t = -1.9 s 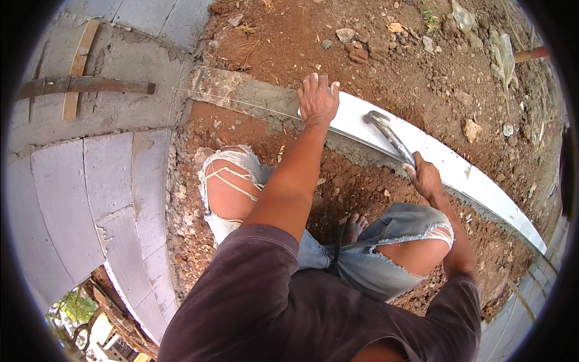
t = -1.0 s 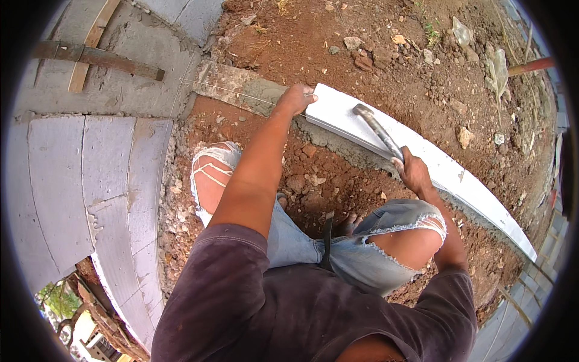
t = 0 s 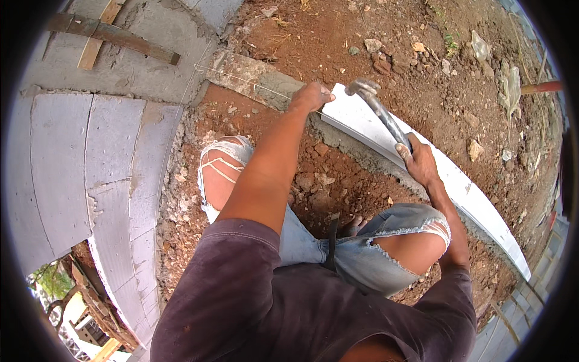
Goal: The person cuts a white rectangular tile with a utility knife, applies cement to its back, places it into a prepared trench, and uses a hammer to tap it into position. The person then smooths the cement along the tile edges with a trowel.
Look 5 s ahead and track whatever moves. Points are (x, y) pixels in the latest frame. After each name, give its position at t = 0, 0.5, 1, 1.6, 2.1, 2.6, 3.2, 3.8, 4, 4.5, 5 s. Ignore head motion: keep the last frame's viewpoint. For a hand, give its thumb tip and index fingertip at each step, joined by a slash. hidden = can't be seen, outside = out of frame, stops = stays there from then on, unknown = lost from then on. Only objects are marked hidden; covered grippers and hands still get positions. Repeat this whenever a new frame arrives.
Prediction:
claw hammer: (380, 112) (465, 116) (467, 188) (440, 198) (455, 203) (402, 254) (410, 203) (438, 235) (461, 227) (444, 203) (490, 215)
left hand: (333, 99)/(327, 94) (335, 102)/(329, 81) (333, 108)/(323, 81) (398, 170)/(426, 145) (396, 167)/(424, 145) (396, 165)/(423, 145) (396, 166)/(424, 147) (397, 166)/(423, 144) (397, 166)/(423, 143) (396, 165)/(423, 144) (407, 158)/(420, 130)
right hand: (396, 146)/(405, 142) (442, 167)/(440, 164) (430, 205)/(435, 202) (427, 224)/(429, 226) (433, 225)/(433, 225) (399, 252)/(393, 248) (409, 215)/(402, 215) (419, 241)/(412, 242) (433, 235)/(436, 237) (426, 224)/(426, 229) (459, 230)/(453, 225)

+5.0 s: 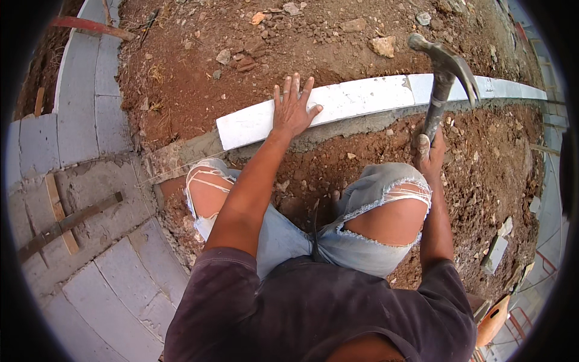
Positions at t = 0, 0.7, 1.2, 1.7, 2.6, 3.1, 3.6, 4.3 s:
claw hammer: (440, 92) (357, 108) (354, 108) (360, 113) (381, 115) (352, 61) (258, 117) (260, 117)
left hand: (324, 114)/(314, 82) (311, 104)/(304, 82) (295, 101)/(282, 82) (292, 102)/(282, 82) (335, 106)/(323, 79) (321, 105)/(301, 84) (313, 109)/(297, 92) (319, 111)/(303, 93)
right hand: (416, 136)/(412, 133) (378, 136)/(383, 130) (373, 135)/(381, 130) (374, 137)/(382, 130) (386, 148)/(395, 142) (377, 102)/(377, 104) (296, 119)/(299, 103) (294, 122)/(289, 99)

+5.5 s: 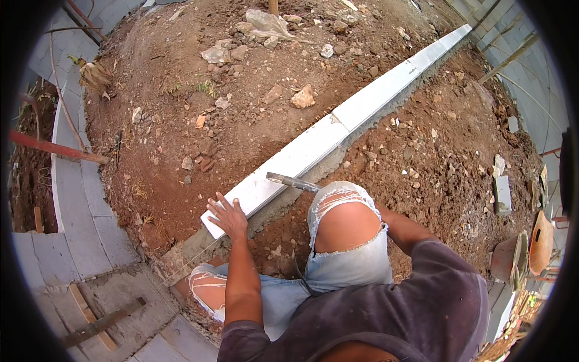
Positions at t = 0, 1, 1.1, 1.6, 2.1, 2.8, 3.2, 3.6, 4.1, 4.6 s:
claw hammer: (295, 183) (352, 194) (332, 185) (335, 181) (307, 230) (310, 207) (308, 175) (306, 175) (348, 138) (358, 119)
left hand: (236, 200)/(216, 193) (258, 208)/(248, 177) (257, 208)/(247, 178) (263, 215)/(251, 179) (236, 230)/(226, 195) (239, 227)/(220, 194) (235, 220)/(212, 199) (246, 211)/(221, 186) (296, 184)/(285, 154) (294, 185)/(283, 155)
right hand: (351, 193)/(353, 199) (338, 197)/(332, 206) (331, 196)/(326, 204) (347, 190)/(345, 201) (337, 205)/(336, 196) (336, 199)/(340, 191) (333, 194)/(335, 190) (334, 196)/(334, 190) (356, 167)/(357, 176) (365, 146)/(365, 152)

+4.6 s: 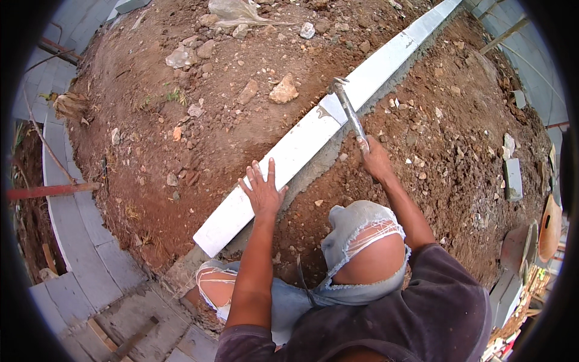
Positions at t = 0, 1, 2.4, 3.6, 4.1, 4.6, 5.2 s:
claw hammer: (349, 110) (390, 104) (384, 161) (447, 209) stops
pointed masonry trowel: hidden hidden hidden (523, 273) (523, 273) (513, 268) (536, 256)
left hand: (286, 189)/(269, 159) (311, 160)/(293, 129) (328, 174)/(314, 138) (172, 316)/(163, 300) (198, 356)/(184, 320) outside outside/(251, 345)
right hand: (361, 139)/(362, 145) (383, 136)/(386, 135) (369, 188)/(375, 182) (407, 361)/outside (469, 340)/(464, 344) (511, 274)/(510, 275) (530, 263)/(524, 263)

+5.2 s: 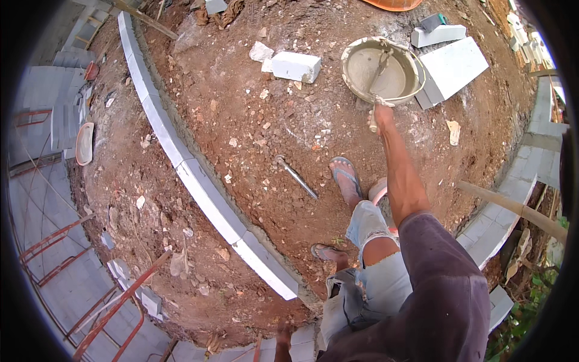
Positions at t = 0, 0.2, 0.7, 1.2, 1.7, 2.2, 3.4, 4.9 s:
pointed masonry trowel: (378, 77) (384, 62) (384, 51) (380, 38) (318, 151) (327, 240) (276, 233) (245, 207)
left hand: (290, 323)/(290, 318) (281, 320)/(280, 316) (288, 306)/(287, 301) (318, 307)/(318, 304) (330, 318)/(330, 312) (326, 322)/(326, 317) (276, 333)/(264, 328) (269, 328)/(263, 324)
right hand: (380, 95)/(377, 101) (385, 92)/(383, 98) (386, 81)/(387, 83) (382, 63)/(384, 72) (351, 170)/(350, 166) (354, 246)/(354, 246) (281, 246)/(286, 242) (246, 226)/(249, 219)

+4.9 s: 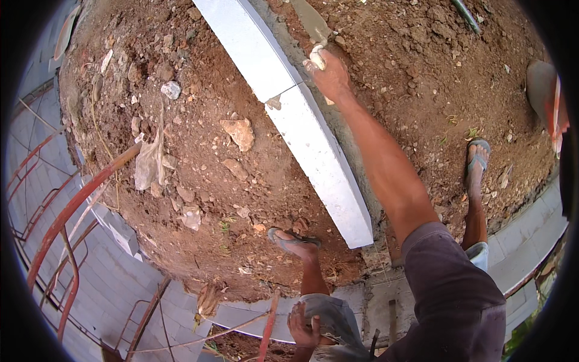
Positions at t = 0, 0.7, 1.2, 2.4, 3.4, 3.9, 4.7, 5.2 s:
pointed masonry trowel: (313, 25) (335, 108) (345, 59) (425, 145) (370, 194) (389, 201) (386, 205) (342, 246)
right hand: (307, 67)/(315, 59) (347, 134)/(346, 128) (343, 104)/(354, 90) (396, 189)/(400, 179) (384, 218)/(382, 213) (384, 232)/(388, 225) (387, 235)/(388, 230) (354, 282)/(355, 275)

